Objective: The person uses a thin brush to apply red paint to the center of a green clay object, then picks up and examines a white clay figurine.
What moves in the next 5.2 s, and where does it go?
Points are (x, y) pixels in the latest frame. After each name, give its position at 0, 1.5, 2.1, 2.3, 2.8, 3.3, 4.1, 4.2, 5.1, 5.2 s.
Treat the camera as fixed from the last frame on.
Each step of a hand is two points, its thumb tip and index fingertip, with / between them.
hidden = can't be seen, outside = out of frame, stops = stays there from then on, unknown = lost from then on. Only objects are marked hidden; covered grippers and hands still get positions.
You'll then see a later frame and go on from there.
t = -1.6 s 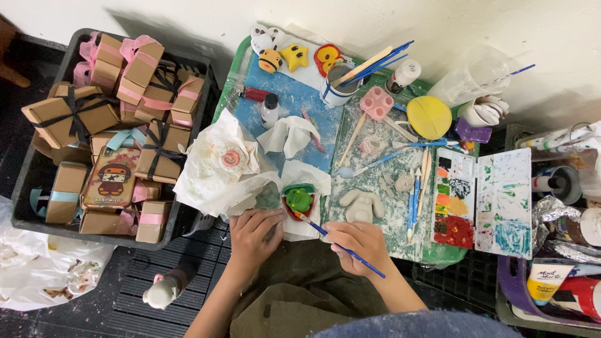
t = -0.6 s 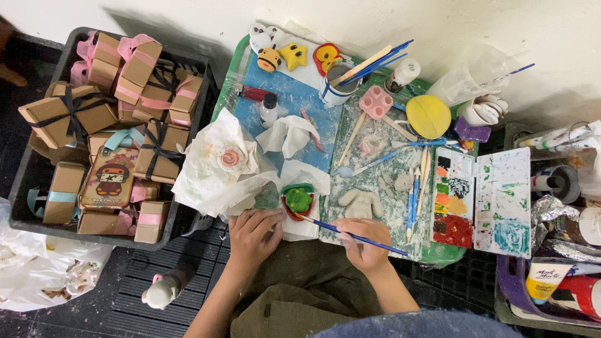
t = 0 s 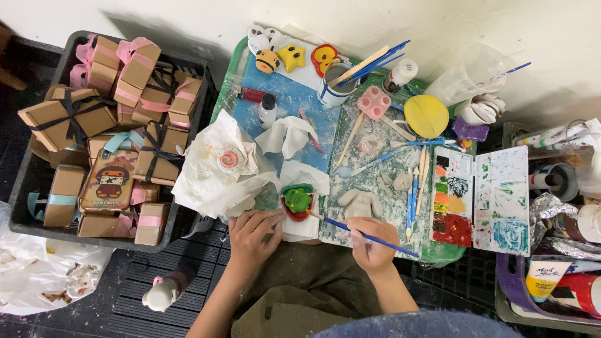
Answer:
thin blue-handled paintbrush: (362, 235) (365, 221) (374, 227) (361, 226) (359, 246) (367, 206) (351, 212) (351, 213) (365, 209) (357, 210)
right hand: (354, 227)/(353, 223) (359, 215)/(355, 212) (370, 223)/(364, 215) (359, 225)/(353, 218) (350, 243)/(349, 234) (369, 203)/(360, 201) (345, 211)/(338, 206) (345, 211)/(338, 208) (363, 209)/(355, 204) (356, 210)/(348, 205)

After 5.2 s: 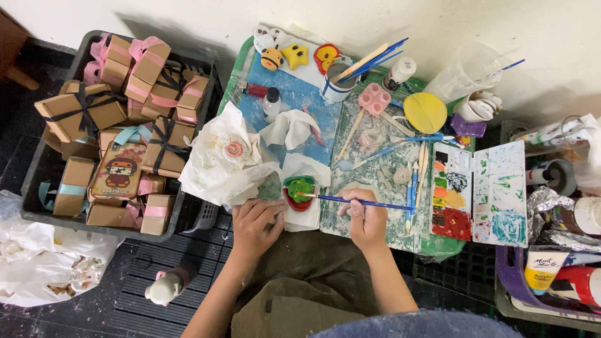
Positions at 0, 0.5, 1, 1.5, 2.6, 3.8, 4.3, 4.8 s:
thin blue-handled paintbrush: (357, 201) (345, 229) (351, 236) (340, 229) (362, 213) (334, 227) (344, 217) (343, 214)
right hand: (355, 200)/(348, 196) (337, 221)/(336, 217) (340, 228)/(341, 223) (332, 223)/(331, 218) (357, 209)/(352, 203) (317, 221)/(326, 215) (336, 214)/(338, 207) (334, 208)/(334, 203)

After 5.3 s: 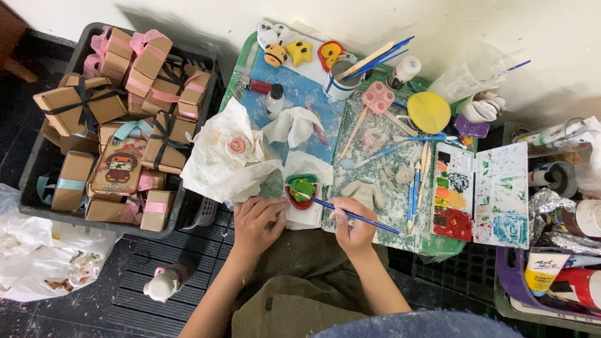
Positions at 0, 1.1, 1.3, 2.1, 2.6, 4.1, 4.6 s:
thin blue-handled paintbrush: (347, 212) (372, 190) (354, 178) (381, 183) (341, 223) (359, 210) (340, 232)
right hand: (339, 207)/(339, 202) (368, 187)/(367, 184) (348, 176)/(349, 173) (377, 180)/(375, 176) (330, 219)/(331, 215) (353, 208)/(350, 202) (329, 224)/(334, 221)

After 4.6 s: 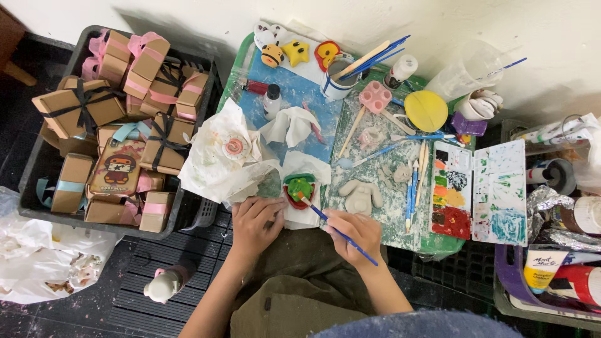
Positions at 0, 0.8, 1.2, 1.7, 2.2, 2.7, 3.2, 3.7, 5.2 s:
thin blue-handled paintbrush: (338, 231) (363, 211) (349, 181) (338, 165) (305, 131) (284, 136) (302, 124) (371, 217) (350, 231)
right hand: (326, 223)/(332, 220) (356, 207)/(353, 200) (344, 182)/(341, 178) (334, 166)/(332, 162) (305, 133)/(300, 121) (282, 132)/(282, 134) (298, 117)/(299, 118) (368, 214)/(375, 211) (338, 229)/(344, 224)

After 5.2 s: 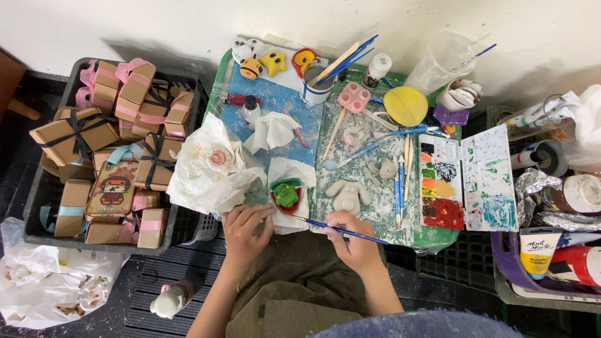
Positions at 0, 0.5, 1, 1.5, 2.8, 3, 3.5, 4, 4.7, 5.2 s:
thin blue-handled paintbrush: (338, 229) (342, 223) (342, 216) (344, 216) (346, 216) (324, 223) (321, 232) (323, 235) (329, 242) (332, 238)
right hand: (327, 229)/(332, 223) (331, 221)/(333, 220) (334, 214)/(333, 214) (333, 213)/(334, 211) (338, 214)/(337, 210) (313, 222)/(316, 218) (310, 228)/(312, 224) (311, 232)/(314, 227) (317, 240)/(319, 234) (322, 233)/(320, 229)

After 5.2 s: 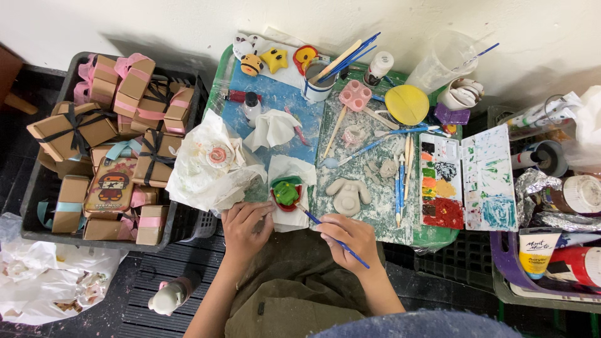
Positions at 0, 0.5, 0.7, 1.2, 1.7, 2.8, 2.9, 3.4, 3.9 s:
thin blue-handled paintbrush: (332, 237) (342, 224) (345, 225) (348, 213) (342, 203) (374, 181) (374, 183) (385, 185) (347, 223)
right hand: (322, 232)/(321, 228) (331, 221)/(333, 215) (338, 221)/(336, 216) (346, 210)/(342, 205) (336, 202)/(331, 197) (367, 177)/(371, 176) (368, 177)/(372, 177) (380, 180)/(383, 179) (339, 223)/(343, 218)

